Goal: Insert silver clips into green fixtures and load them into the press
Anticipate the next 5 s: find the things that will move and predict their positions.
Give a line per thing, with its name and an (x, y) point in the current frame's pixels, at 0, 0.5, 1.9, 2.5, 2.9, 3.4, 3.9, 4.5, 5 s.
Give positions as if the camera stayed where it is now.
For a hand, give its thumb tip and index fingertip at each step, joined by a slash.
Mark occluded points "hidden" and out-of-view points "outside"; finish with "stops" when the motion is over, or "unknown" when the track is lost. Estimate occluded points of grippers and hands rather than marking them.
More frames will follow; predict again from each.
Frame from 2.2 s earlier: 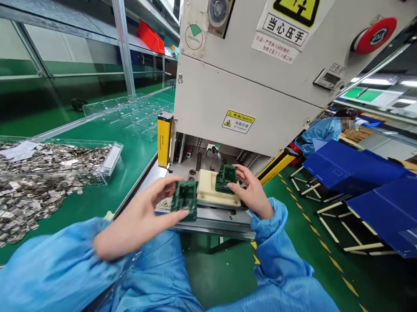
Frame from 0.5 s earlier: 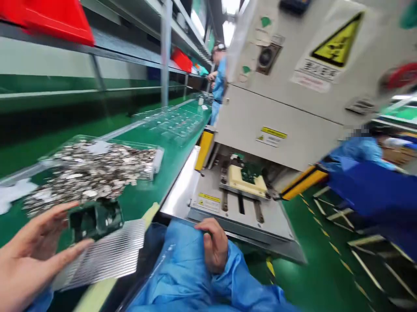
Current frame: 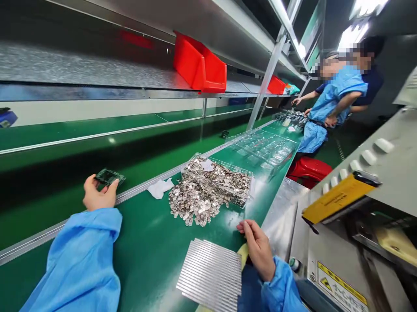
green plastic fixture: (109, 180) (177, 175) stops
left hand: (119, 179)/(95, 176) (106, 177)/(106, 175) (153, 215)/(151, 217) stops
right hand: (244, 224)/(239, 227) (222, 205)/(229, 216) (230, 205)/(227, 209) stops

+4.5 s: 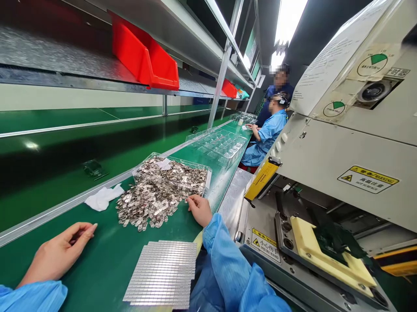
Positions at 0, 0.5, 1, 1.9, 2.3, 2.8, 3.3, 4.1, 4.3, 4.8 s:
right hand: (188, 198)/(186, 204) (188, 198)/(186, 204) (188, 198)/(187, 204) (188, 198)/(185, 201) (188, 200)/(185, 200) (187, 202)/(184, 201) (181, 206)/(183, 200) (181, 200)/(184, 198) stops

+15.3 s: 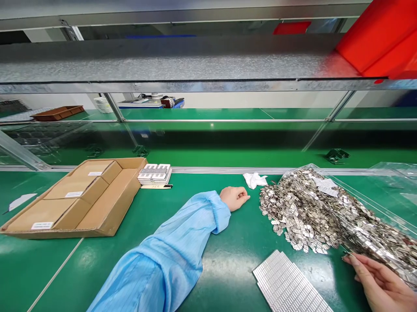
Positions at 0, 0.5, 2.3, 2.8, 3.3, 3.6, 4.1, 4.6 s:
green plastic fixture: (141, 152) (141, 152) (141, 152) (177, 152) (193, 153) (235, 219) (247, 261) outside
small silver clip: (345, 255) (347, 256) hidden hidden hidden (345, 256) (357, 282) hidden
left hand: (249, 197)/(246, 200) (249, 197)/(246, 200) (213, 159)/(210, 165) (160, 150)/(151, 145) (189, 155)/(185, 145) (222, 218)/(218, 197) (228, 255)/(231, 218) outside/(246, 279)

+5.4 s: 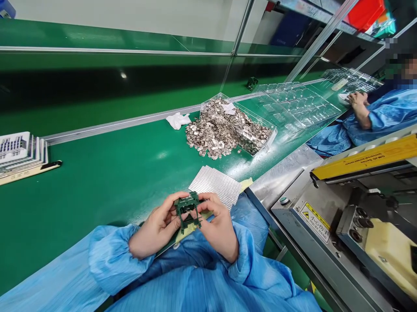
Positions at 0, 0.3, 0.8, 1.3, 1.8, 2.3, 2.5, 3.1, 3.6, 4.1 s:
green plastic fixture: (188, 211) (186, 212) (185, 217) (212, 235) (243, 188) (237, 181) (233, 179) (234, 186) (234, 185) (238, 192)
ribbed silver sheet: (216, 185) (216, 185) (216, 185) (216, 185) (219, 196) (216, 199) (212, 199) (208, 188) stops
left hand: (186, 216)/(189, 197) (184, 214)/(187, 197) (185, 213)/(185, 199) (214, 237)/(209, 217) (237, 193)/(226, 180) (233, 190)/(220, 175) (231, 189)/(219, 174) (227, 192)/(225, 177) (226, 191)/(227, 178) (228, 194)/(227, 178)
right hand: (194, 211)/(194, 216) (192, 211)/(195, 214) (190, 213)/(199, 214) (216, 236)/(225, 240) (240, 203)/(230, 208) (230, 207)/(222, 219) (219, 204)/(221, 216) (243, 193)/(241, 195) (230, 186)/(232, 194) (249, 204)/(250, 185)

